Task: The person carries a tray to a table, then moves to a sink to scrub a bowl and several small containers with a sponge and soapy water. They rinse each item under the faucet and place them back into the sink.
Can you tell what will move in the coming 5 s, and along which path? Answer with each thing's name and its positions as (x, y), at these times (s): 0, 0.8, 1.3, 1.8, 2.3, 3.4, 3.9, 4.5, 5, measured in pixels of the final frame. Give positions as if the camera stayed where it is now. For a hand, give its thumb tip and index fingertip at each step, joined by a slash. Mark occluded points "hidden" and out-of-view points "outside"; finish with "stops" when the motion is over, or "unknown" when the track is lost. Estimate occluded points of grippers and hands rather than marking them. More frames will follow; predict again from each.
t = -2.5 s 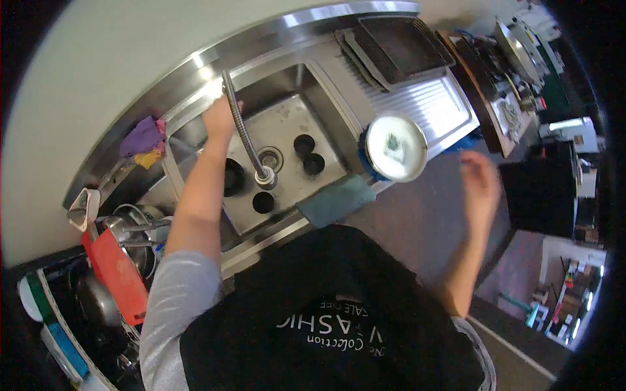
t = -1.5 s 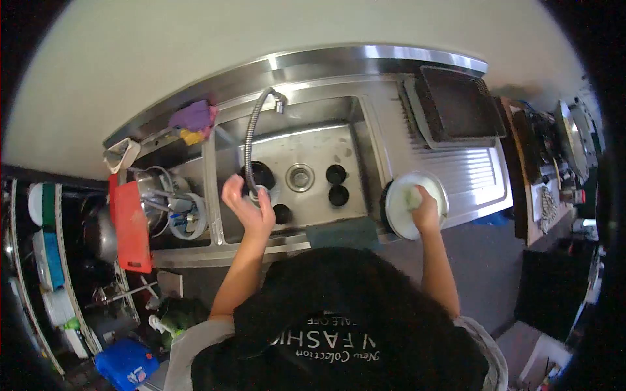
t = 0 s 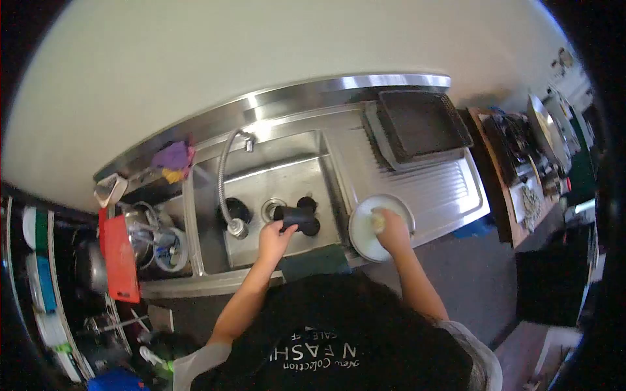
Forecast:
yellow and green sponge: (377, 222) (269, 198) (274, 185) (278, 186) (280, 198) (276, 197) (270, 203) (282, 197) (290, 193)
small black cup: (293, 218) (259, 209) (286, 205) (260, 204) (255, 207) (252, 214) (262, 221) (277, 214) (273, 211)
left hand: (294, 227)/(285, 230) (264, 224)/(265, 212) (271, 214)/(273, 203) (274, 212)/(276, 205) (274, 210)/(274, 207) (266, 232)/(264, 226) (268, 243)/(270, 235) (281, 237)/(280, 217) (270, 223)/(264, 220)
right hand: (373, 226)/(376, 213) (266, 212)/(264, 199) (271, 182)/(259, 187) (274, 185)/(266, 178) (277, 192)/(276, 183) (274, 202)/(271, 190) (262, 209)/(259, 204) (269, 205)/(253, 199) (288, 195)/(282, 194)

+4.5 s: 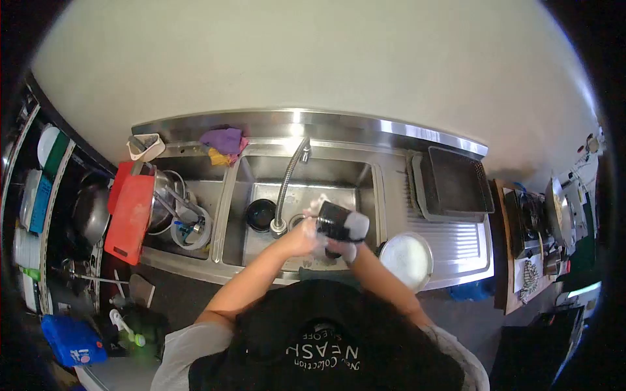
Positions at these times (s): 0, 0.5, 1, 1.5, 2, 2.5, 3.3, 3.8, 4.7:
yellow and green sponge: (335, 212) (340, 211) (344, 209) (341, 214) (320, 243) (323, 232) (326, 233) (337, 240) (408, 253)
small black cup: (339, 223) (326, 221) (324, 232) (319, 231) (311, 226) (314, 221) (314, 218) (317, 221) (286, 243)
left hand: (332, 245)/(334, 228) (325, 230)/(318, 226) (323, 219)/(330, 225) (312, 220)/(317, 220) (300, 202)/(307, 208) (312, 200)/(321, 207) (320, 203)/(321, 204) (292, 207)/(326, 211) (296, 249)/(299, 243)
right hand: (335, 213)/(319, 204) (337, 212)/(331, 210) (336, 209)/(337, 208) (334, 215)/(334, 215) (315, 260)/(316, 249) (314, 245)/(314, 237) (319, 247)/(316, 237) (332, 224)/(328, 216) (403, 257)/(411, 245)

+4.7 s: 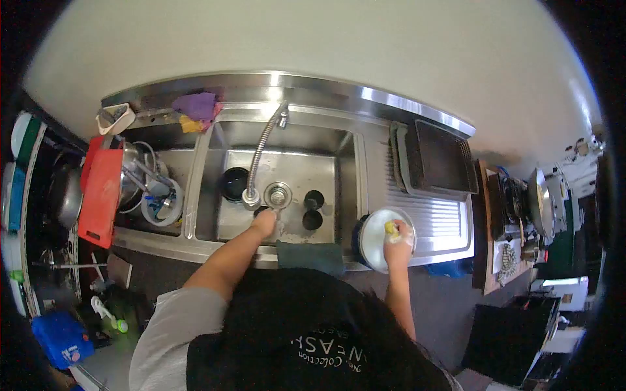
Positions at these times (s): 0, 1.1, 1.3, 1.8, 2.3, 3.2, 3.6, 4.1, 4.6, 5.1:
yellow and green sponge: (392, 230) (387, 238) (387, 220) (294, 194) (300, 186) (314, 169) (319, 174) (314, 185) (298, 196) (296, 196)
small black cup: (312, 220) (305, 217) (304, 208) hidden hidden (289, 181) (310, 202) (286, 188) (293, 184) (300, 180)
left hand: (272, 220)/(275, 214) (307, 222)/(301, 219) (304, 205)/(293, 202) (291, 207)/(298, 199) (299, 215)/(303, 202) (301, 195)/(306, 188) (300, 196)/(312, 189) (308, 196)/(305, 198) (305, 215)/(307, 203) (300, 226)/(305, 210)
right hand: (387, 233)/(395, 221) (379, 246)/(383, 231) (381, 225)/(380, 211) (288, 208)/(285, 187) (294, 200)/(286, 186) (304, 181)/(313, 161) (319, 173)/(313, 170) (310, 185)/(308, 172) (298, 203)/(291, 190) (296, 203)/(286, 190)

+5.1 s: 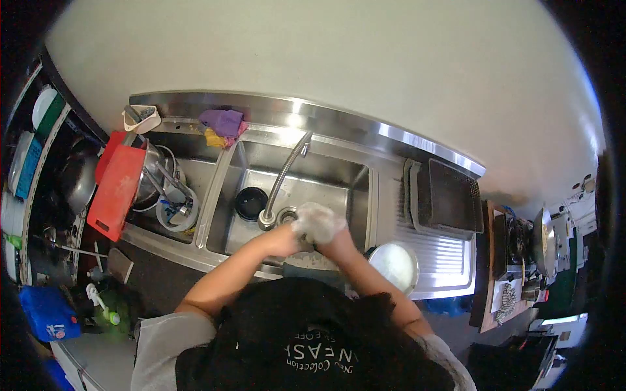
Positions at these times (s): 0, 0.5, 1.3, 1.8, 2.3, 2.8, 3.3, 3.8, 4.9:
yellow and green sponge: (312, 222) (334, 218) (343, 222) (347, 224) (313, 231) (320, 229) (322, 229) (337, 237) (387, 271)
small black cup: (317, 207) (325, 204) (324, 227) (318, 233) (304, 219) (313, 214) (312, 213) (318, 235) hidden
left hand: (311, 250)/(318, 236) (328, 227)/(331, 214) (314, 205)/(319, 206) (318, 240)/(320, 215) (301, 199)/(310, 206) (303, 193)/(318, 198) (293, 196)/(314, 201) (302, 227)/(311, 230) (312, 244)/(312, 240)
right hand: (311, 228)/(303, 215) (338, 208)/(320, 203) (330, 214)/(321, 205) (350, 208)/(344, 210) (301, 239)/(305, 233) (313, 227)/(309, 213) (317, 220)/(313, 212) (337, 227)/(327, 226) (382, 278)/(386, 267)

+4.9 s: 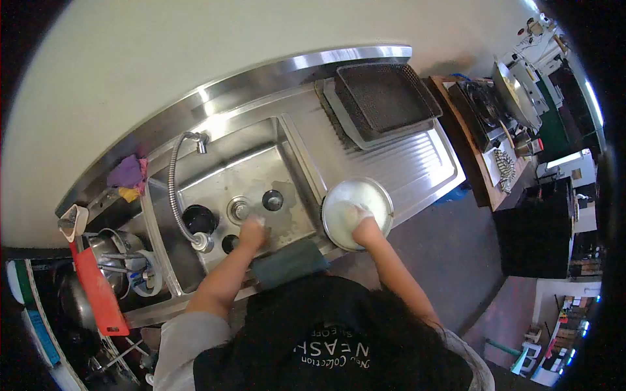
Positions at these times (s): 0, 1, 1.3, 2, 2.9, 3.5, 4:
yellow and green sponge: (353, 214) (247, 233) (225, 233) (223, 209) (238, 192) (222, 204) (228, 203)
small black cup: (273, 200) (243, 222) (243, 223) (243, 227) (225, 210) (208, 209) (248, 234)
left hand: (265, 228)/(263, 223) (254, 231)/(254, 225) (235, 241)/(231, 229) (238, 248)/(236, 231) (230, 233)/(228, 222) (225, 230)/(222, 213) (234, 250)/(232, 237)
right hand: (351, 224)/(350, 209) (256, 245)/(249, 219) (224, 249)/(217, 236) (219, 211)/(207, 217) (235, 191)/(226, 194) (215, 215)/(210, 195) (225, 213)/(211, 208)

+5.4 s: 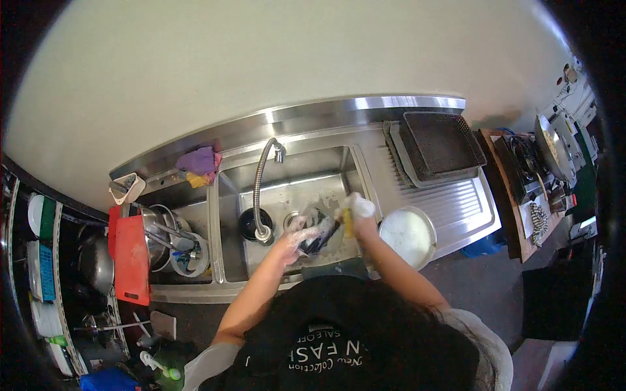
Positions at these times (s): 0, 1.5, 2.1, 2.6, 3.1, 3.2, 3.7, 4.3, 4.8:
yellow and green sponge: (349, 221) (309, 217) (324, 225) (333, 222) (343, 218) (365, 215) (404, 237) (320, 193) hidden
small black cup: (318, 233) (296, 204) (315, 225) (338, 236) (334, 241) stops
black bowl: (254, 224) (254, 224) (254, 224) (254, 224) (253, 220) (252, 220) (286, 239) (310, 207) (318, 193)
left hand: (312, 227)/(315, 220) (296, 194)/(306, 198) (304, 231)/(310, 236) (251, 238)/(253, 230) (249, 235)/(250, 236) (251, 234)/(251, 233) (282, 240)/(279, 235) (309, 219)/(313, 207) (313, 218)/(318, 205)
right hand: (345, 209)/(345, 202) (295, 229)/(292, 214) (318, 229)/(321, 224) (337, 243)/(338, 240) (343, 219)/(347, 209) (368, 214)/(371, 204) (393, 246)/(404, 229) (309, 201)/(308, 192) (301, 201)/(303, 190)

